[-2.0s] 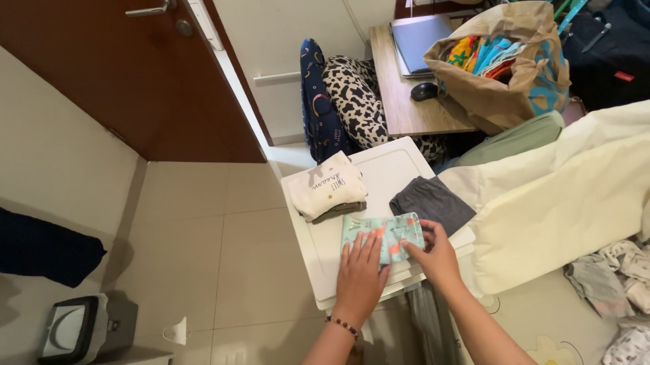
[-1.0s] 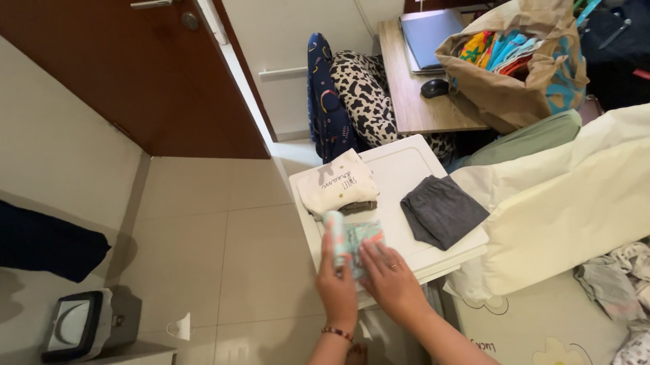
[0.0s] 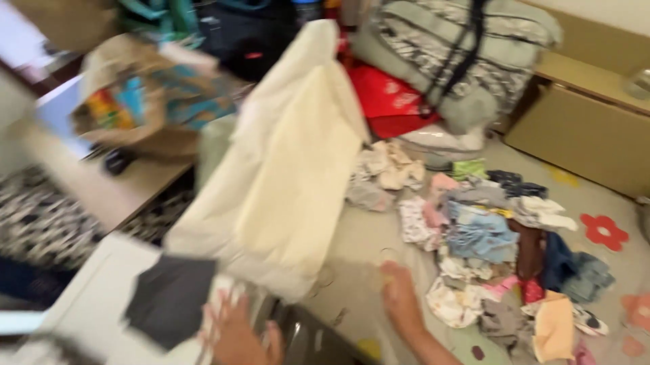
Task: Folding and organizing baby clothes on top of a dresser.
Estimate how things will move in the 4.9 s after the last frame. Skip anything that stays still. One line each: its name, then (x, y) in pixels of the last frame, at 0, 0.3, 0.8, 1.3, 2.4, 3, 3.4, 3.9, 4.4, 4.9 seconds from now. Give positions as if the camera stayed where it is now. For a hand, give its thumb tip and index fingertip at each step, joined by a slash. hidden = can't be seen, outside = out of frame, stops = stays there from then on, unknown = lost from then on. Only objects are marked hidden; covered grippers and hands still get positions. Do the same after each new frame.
light blue printed baby pants: (479, 241) (479, 241) (479, 241) (473, 249) (310, 289) outside outside (123, 355) outside outside
light blue printed button-up baby shirt: (485, 225) (485, 225) (485, 225) (481, 229) (348, 272) (131, 298) (163, 300) (115, 326) outside outside
left hand: (270, 323)/(240, 292) (367, 301)/(355, 266) (448, 260)/(443, 241) (450, 266)/(443, 252) unknown
right hand: (386, 284)/(386, 266) (458, 293)/(458, 290) (494, 267)/(506, 253) (490, 262)/(507, 240) (364, 285)/(359, 263) (164, 242)/(157, 232) (200, 254)/(201, 249) (126, 311)/(128, 312) (147, 340)/(152, 335) outside/(146, 354)

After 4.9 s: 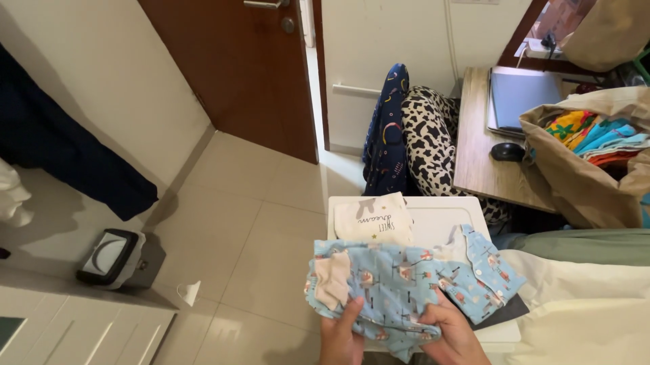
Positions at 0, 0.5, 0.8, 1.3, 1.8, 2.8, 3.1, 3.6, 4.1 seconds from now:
light blue printed baby pants: (376, 292) (406, 300) (484, 314) (573, 352) (574, 332) (576, 332) (555, 291) (460, 272) (467, 277)
light blue printed button-up baby shirt: (481, 274) (481, 274) (481, 274) (493, 259) (553, 270) (497, 277) (453, 298) (432, 312) (444, 314)
left hand: (359, 307)/(345, 275) (408, 322)/(418, 292) (449, 322)/(454, 288) (480, 292)/(498, 278) (467, 282)/(494, 278) (425, 256)/(421, 248) (356, 319)/(359, 308) (370, 299)/(358, 292) (400, 323)/(364, 289)
right hand: (422, 319)/(406, 275) (446, 300)/(423, 284) (500, 328)/(500, 300) (614, 363)/(584, 331) (614, 345)/(583, 317) (615, 337)/(580, 313) (583, 288)/(551, 268) (478, 263)/(463, 258) (478, 277)/(484, 243)

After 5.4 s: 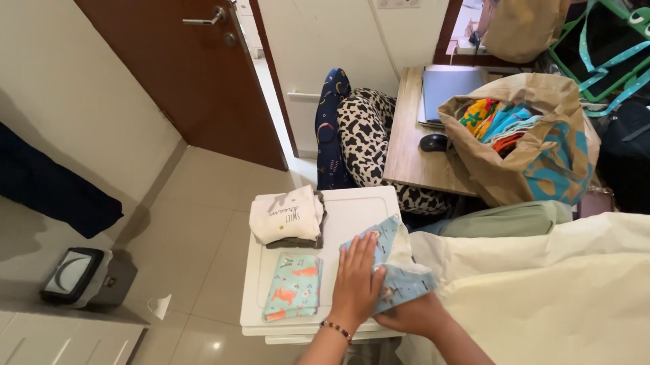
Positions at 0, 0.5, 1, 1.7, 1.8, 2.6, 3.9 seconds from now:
light blue printed button-up baby shirt: (394, 267) (390, 265) (393, 279) (376, 209) (376, 194) (361, 210) hidden
left hand: (381, 266)/(372, 237) (364, 257)/(340, 243) (370, 271)/(371, 268) (344, 184)/(339, 187) (345, 175)/(342, 177) (377, 200)/(365, 183) outside
right hand: (374, 314)/(374, 277) (413, 300)/(419, 294) (413, 297)/(415, 300) (405, 184)/(404, 192) (406, 180)/(401, 186) (382, 191)/(383, 189) outside

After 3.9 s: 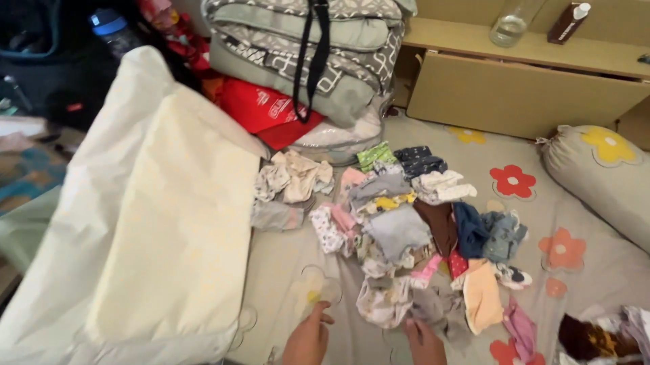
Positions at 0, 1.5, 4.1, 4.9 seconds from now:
grey striped baby shirt: (394, 241) (368, 271) outside outside
grey striped baby pants: (398, 227) (390, 241) outside outside
left hand: (322, 331)/(327, 306) (328, 341)/(327, 334) unknown
right hand: (409, 322)/(406, 321) (376, 267)/(368, 253) outside outside

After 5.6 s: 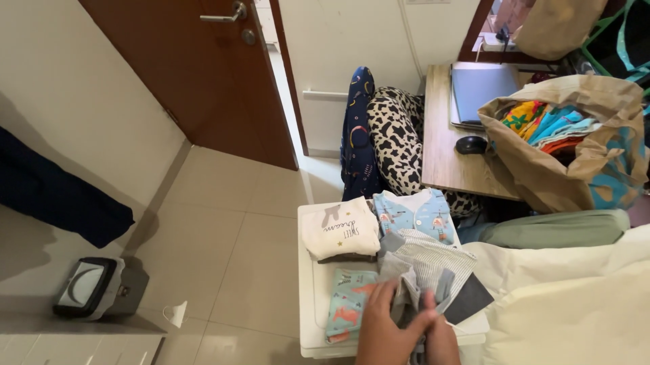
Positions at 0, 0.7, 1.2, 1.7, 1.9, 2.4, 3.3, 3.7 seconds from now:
grey striped baby shirt: (411, 294) (386, 300) (384, 291) (366, 294) (366, 294) (366, 294) (366, 294) (345, 287)
grey striped baby pants: (435, 262) (435, 262) (435, 262) (436, 244) (434, 246) (446, 278) (400, 286) (397, 275)
left hand: (430, 314)/(395, 281) (349, 295)/(331, 273) (346, 308)/(339, 284) (438, 344)/(420, 283) (437, 344)/(419, 288) (445, 323)/(433, 287) (371, 291)/(359, 270) (322, 297)/(311, 296)
right hand: (430, 299)/(414, 294) (459, 277)/(440, 270) (463, 295)/(453, 260) (457, 262)/(469, 259) (464, 251)/(474, 244) (480, 218)/(473, 211) (422, 274)/(434, 252) (365, 330)/(384, 277)

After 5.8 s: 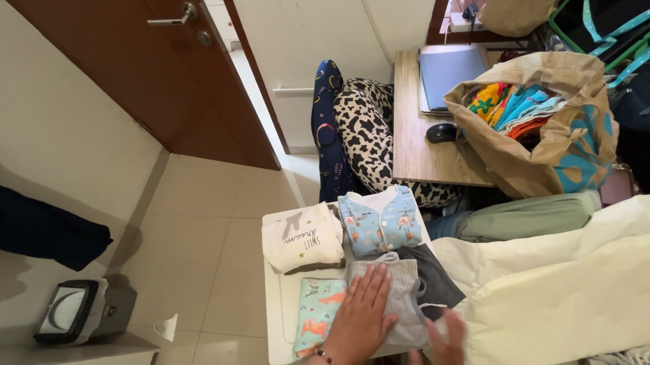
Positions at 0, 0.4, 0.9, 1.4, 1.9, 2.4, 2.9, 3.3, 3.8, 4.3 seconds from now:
grey striped baby shirt: (388, 304) (383, 295) (414, 307) (413, 269) (385, 208) (379, 210) (385, 214) (385, 214) (385, 214) hidden
left hand: (396, 318)/(386, 277) (377, 292)/(347, 264) (408, 316)/(386, 281) (385, 254)/(376, 242) (366, 205)/(363, 192) (382, 221)/(378, 201) (385, 219)/(376, 192) (498, 306)/(512, 290) outside outside
right hand: (416, 342)/(430, 319) (386, 332)/(401, 296) (454, 323)/(441, 300) (437, 265)/(438, 252) (398, 189)/(399, 174) (389, 221)/(389, 196) (393, 225)/(399, 195) (487, 304)/(503, 276) outside outside

